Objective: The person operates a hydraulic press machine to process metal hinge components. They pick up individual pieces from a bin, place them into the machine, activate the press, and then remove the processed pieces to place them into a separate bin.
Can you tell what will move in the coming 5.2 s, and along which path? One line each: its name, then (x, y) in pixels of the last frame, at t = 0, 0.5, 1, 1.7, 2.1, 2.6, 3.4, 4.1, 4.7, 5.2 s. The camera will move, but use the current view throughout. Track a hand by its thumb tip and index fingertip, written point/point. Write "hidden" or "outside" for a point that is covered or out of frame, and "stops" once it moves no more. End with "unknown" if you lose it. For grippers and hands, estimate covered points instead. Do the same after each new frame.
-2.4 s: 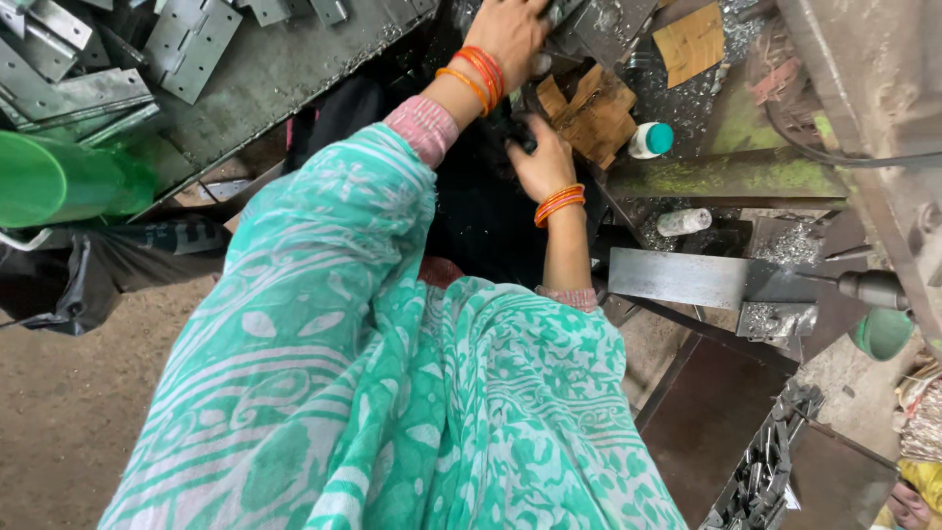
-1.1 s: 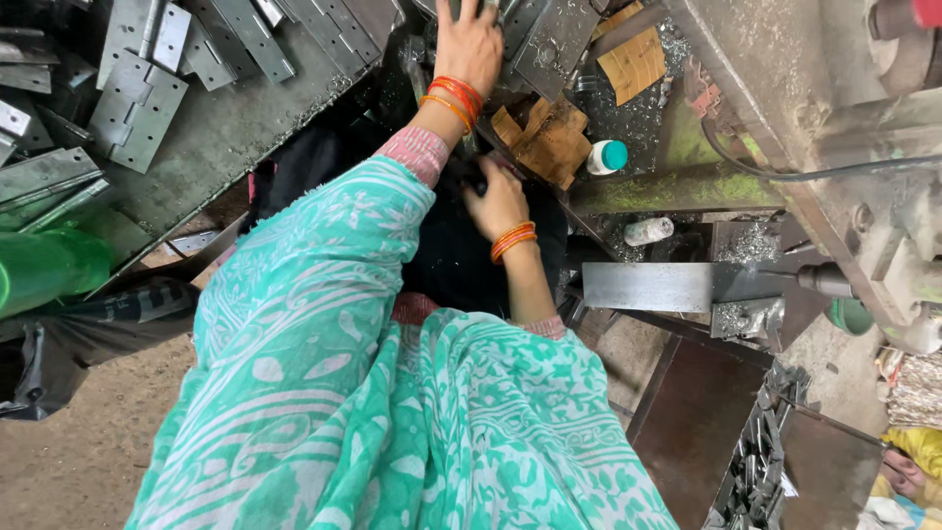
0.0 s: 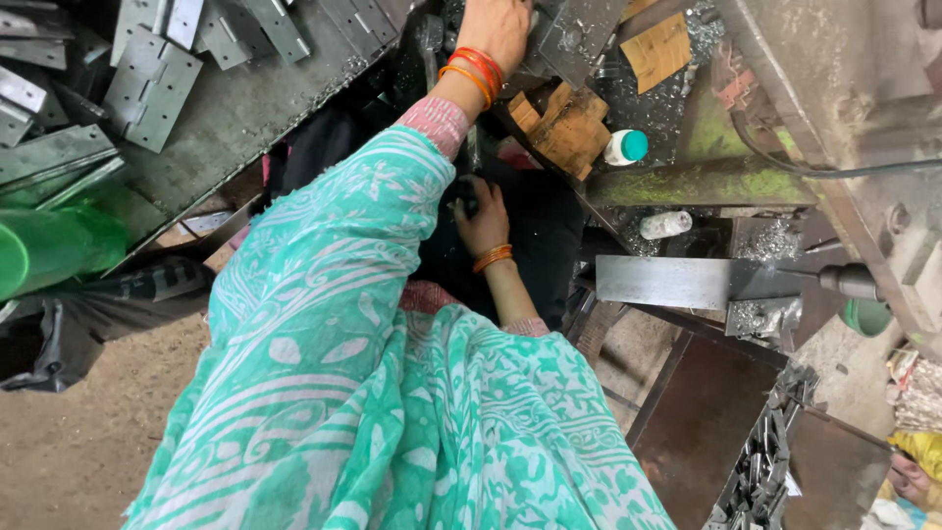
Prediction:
machine lever with black grip: (467, 191) (464, 194) (480, 167) (498, 181) (508, 187) (508, 187) (488, 165) (485, 163) (477, 187) (472, 197)
steel hinge: (537, 15) hidden hidden (502, 44) (569, 65) (525, 29) outside outside outside outside
right hand: (457, 202)/(467, 176) (455, 203)/(471, 172) (470, 186)/(485, 154) (494, 164)/(521, 130) (599, 96)/(613, 86) (503, 111)/(513, 77) (480, 185)/(497, 153) (479, 187)/(493, 158) (469, 200)/(483, 170) (460, 204)/(467, 182)

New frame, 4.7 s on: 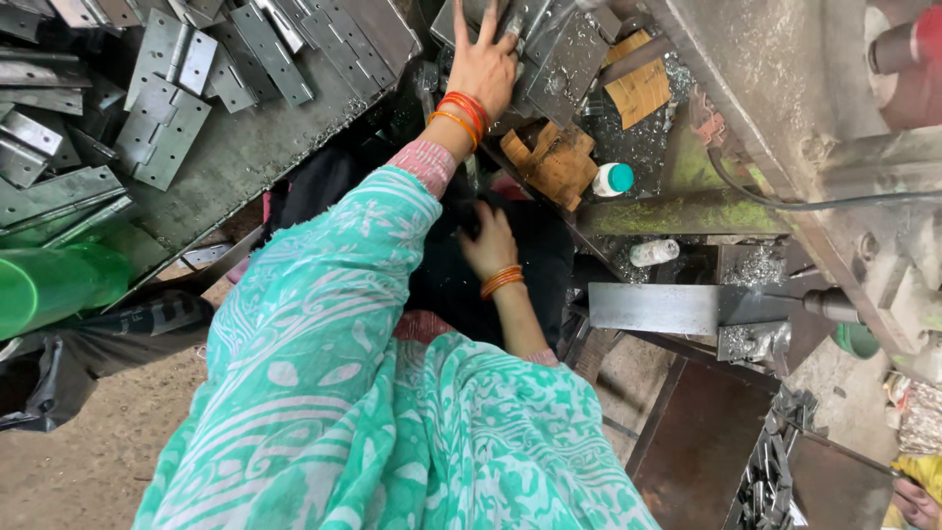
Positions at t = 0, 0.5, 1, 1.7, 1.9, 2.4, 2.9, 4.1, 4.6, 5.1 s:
machine lever with black grip: (469, 215) (465, 224) (460, 207) (466, 201) (470, 199) (474, 200) (474, 192) (458, 225) (470, 209) (475, 203)
steel hinge: (160, 132) (160, 132) (160, 132) (205, 163) (217, 110) (506, 67) (519, 50) (523, 34) stops
left hand: (510, 63)/(506, 55) (517, 41)/(520, 35) (345, 99)/(326, 68) (203, 168)/(157, 136) (235, 133)/(192, 103) (491, 150)/(500, 103) (496, 132)/(504, 97) (503, 69)/(493, 63) (512, 55)/(512, 50) (505, 62)/(506, 54)
right hand: (462, 227)/(475, 199) (454, 231)/(460, 210) (457, 219)/(463, 196) (457, 210)/(464, 187) (461, 209)/(468, 185) (466, 212)/(477, 186) (467, 209)/(483, 182) (441, 244)/(452, 218) (460, 224)/(471, 198) (468, 217)/(481, 192)

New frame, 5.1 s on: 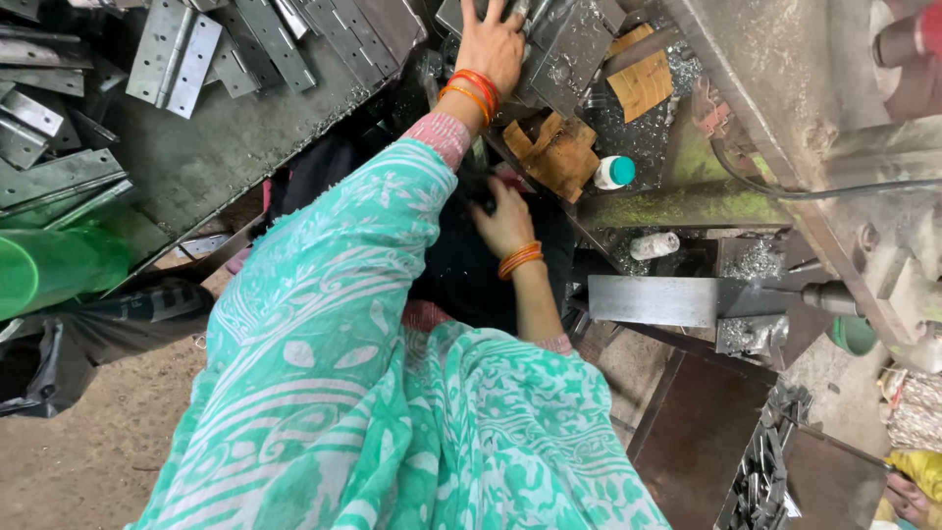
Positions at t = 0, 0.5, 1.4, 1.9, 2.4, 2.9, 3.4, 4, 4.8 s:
machine lever with black grip: (480, 191) (459, 221) (475, 183) (505, 200) (505, 200) (464, 216) (479, 188) (484, 177) (486, 181)
steel hinge: (536, 18) (538, 30) (510, 63) (554, 70) (516, 50) (526, 38) (525, 26) (534, 19) (540, 6)
left hand: (511, 50)/(513, 41) (531, 25)/(530, 26) (488, 99)/(487, 87) (514, 52)/(522, 38) (495, 106)/(484, 75) (497, 81)/(500, 61) (500, 62)/(499, 56) (514, 47)/(514, 38) (519, 30)/(520, 23)
right hand: (472, 206)/(485, 181) (453, 226)/(462, 203) (470, 195)/(497, 153) (590, 108)/(599, 100) (500, 122)/(508, 91) (457, 223)/(471, 192) (470, 204)/(485, 177) (478, 195)/(493, 169) (475, 196)/(489, 171)

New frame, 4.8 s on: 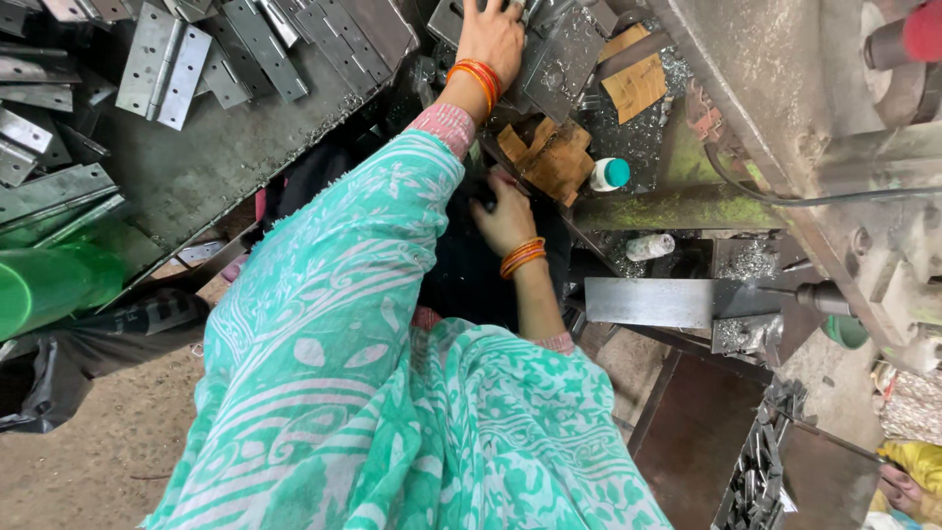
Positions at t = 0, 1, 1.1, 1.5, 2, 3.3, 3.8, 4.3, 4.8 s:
machine lever with black grip: (481, 190) (462, 195) (463, 197) (466, 187) (473, 188) (467, 190) (464, 202) (462, 232) (467, 191)
steel hinge: (534, 13) outside outside outside outside hidden hidden hidden hidden
shiny steel hinge: (163, 66) (141, 70) (144, 73) (191, 80) (506, 66) (507, 41) (525, 25) (525, 32) (531, 15)
left hand: (513, 37)/(515, 30) (173, 102)/(140, 69) (169, 106)/(138, 72) (209, 104)/(159, 75) (479, 64)/(458, 19) (484, 79)/(482, 66) (500, 55)/(497, 43) (494, 74)/(484, 68) (498, 62)/(495, 55)
right hand: (470, 204)/(485, 180) (455, 203)/(457, 184) (455, 203)/(457, 184) (458, 198)/(462, 175) (463, 201)/(470, 176) (461, 206)/(474, 179) (455, 215)/(468, 185) (451, 239)/(460, 213) (454, 215)/(468, 188)

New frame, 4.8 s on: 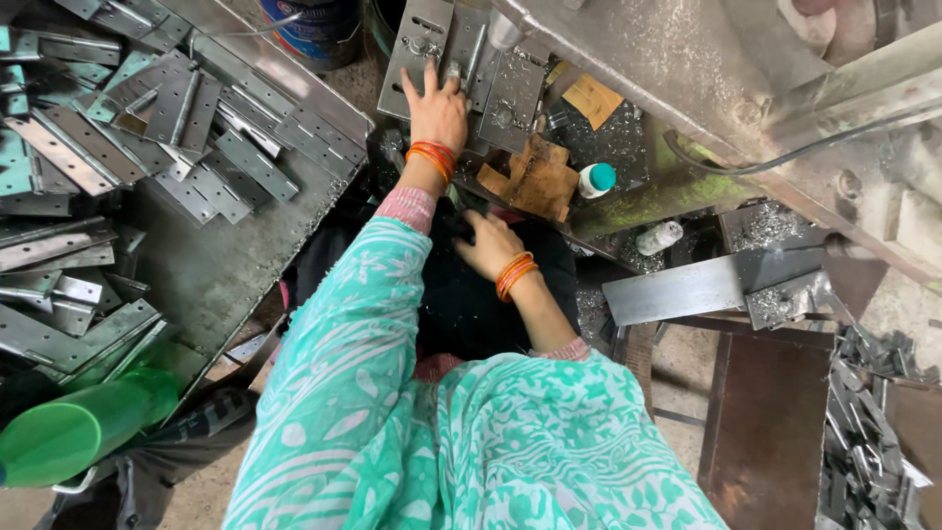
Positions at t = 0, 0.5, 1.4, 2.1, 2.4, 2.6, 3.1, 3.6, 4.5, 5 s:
machine lever with black grip: (462, 225) (461, 247) (467, 229) (467, 220) (461, 221) (457, 220) (491, 234) (491, 234) (466, 242) (462, 248)
shiny steel hinge: (471, 59) (481, 53) (492, 49) (480, 40) (460, 108) (455, 116) (489, 126) (472, 94) (476, 81) (485, 61)
left hand: (461, 105)/(458, 99) (468, 101)/(465, 93) (474, 77)/(469, 71) (467, 89)/(463, 77) (448, 162)/(443, 150) (437, 168)/(435, 155) (444, 118)/(441, 114) (453, 138)/(444, 111) (461, 122)/(454, 113) (462, 98)/(459, 89)
right hand: (458, 250)/(466, 221) (459, 258)/(462, 233) (464, 248)/(469, 222) (463, 234)/(466, 210) (456, 235)/(461, 215) (450, 232)/(457, 207) (511, 149)/(513, 138) (479, 153)/(478, 118) (464, 255)/(471, 222) (459, 257)/(465, 230)

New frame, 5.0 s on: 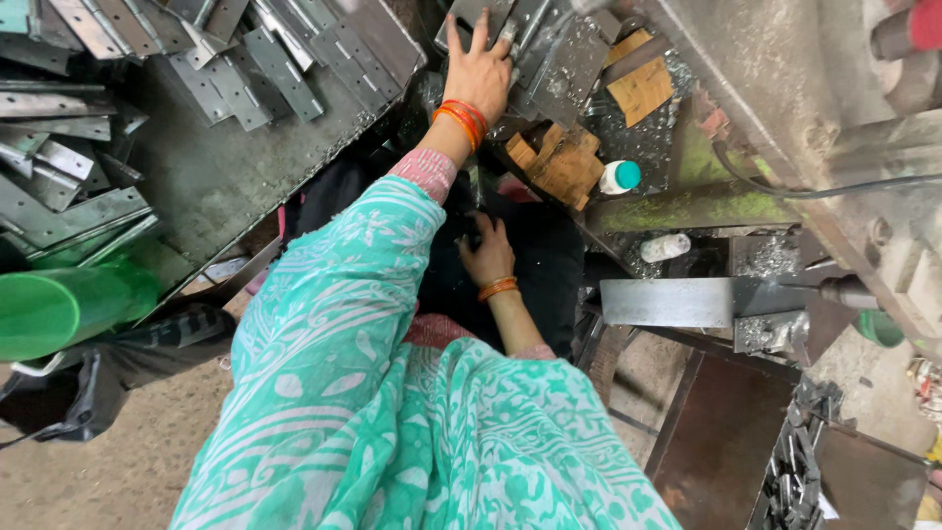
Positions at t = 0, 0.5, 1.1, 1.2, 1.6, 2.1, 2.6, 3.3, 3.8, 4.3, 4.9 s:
machine lever with black grip: (469, 228) (474, 219) (481, 195) (479, 203) (467, 224) (458, 217) (457, 212) (471, 206) (478, 204) stops
shiny steel hinge: (527, 35) (526, 26) (525, 16) (530, 12) (537, 5) outside outside outside outside hidden hidden
steel hinge: (283, 74) (283, 74) (283, 74) (283, 74) (283, 74) (224, 94) (225, 76) (293, 110) (506, 63) (524, 39) (512, 38)
left hand: (501, 71)/(499, 59) (512, 63)/(507, 59) (508, 51)/(506, 42) (512, 41)/(511, 32) (517, 33)/(517, 22) (288, 115)/(250, 97) (267, 125)/(248, 85) (306, 115)/(262, 83) (482, 140)/(490, 106) (478, 112)/(509, 88) (485, 84)/(479, 81)
right hand: (461, 236)/(472, 209) (466, 233)/(477, 205) (476, 211)/(489, 181) (473, 218)/(485, 191) (457, 234)/(466, 208) (454, 222)/(459, 198) (453, 218)/(459, 195) (464, 215)/(469, 192) (470, 215)/(483, 187) (466, 222)/(480, 194) (470, 215)/(482, 188)

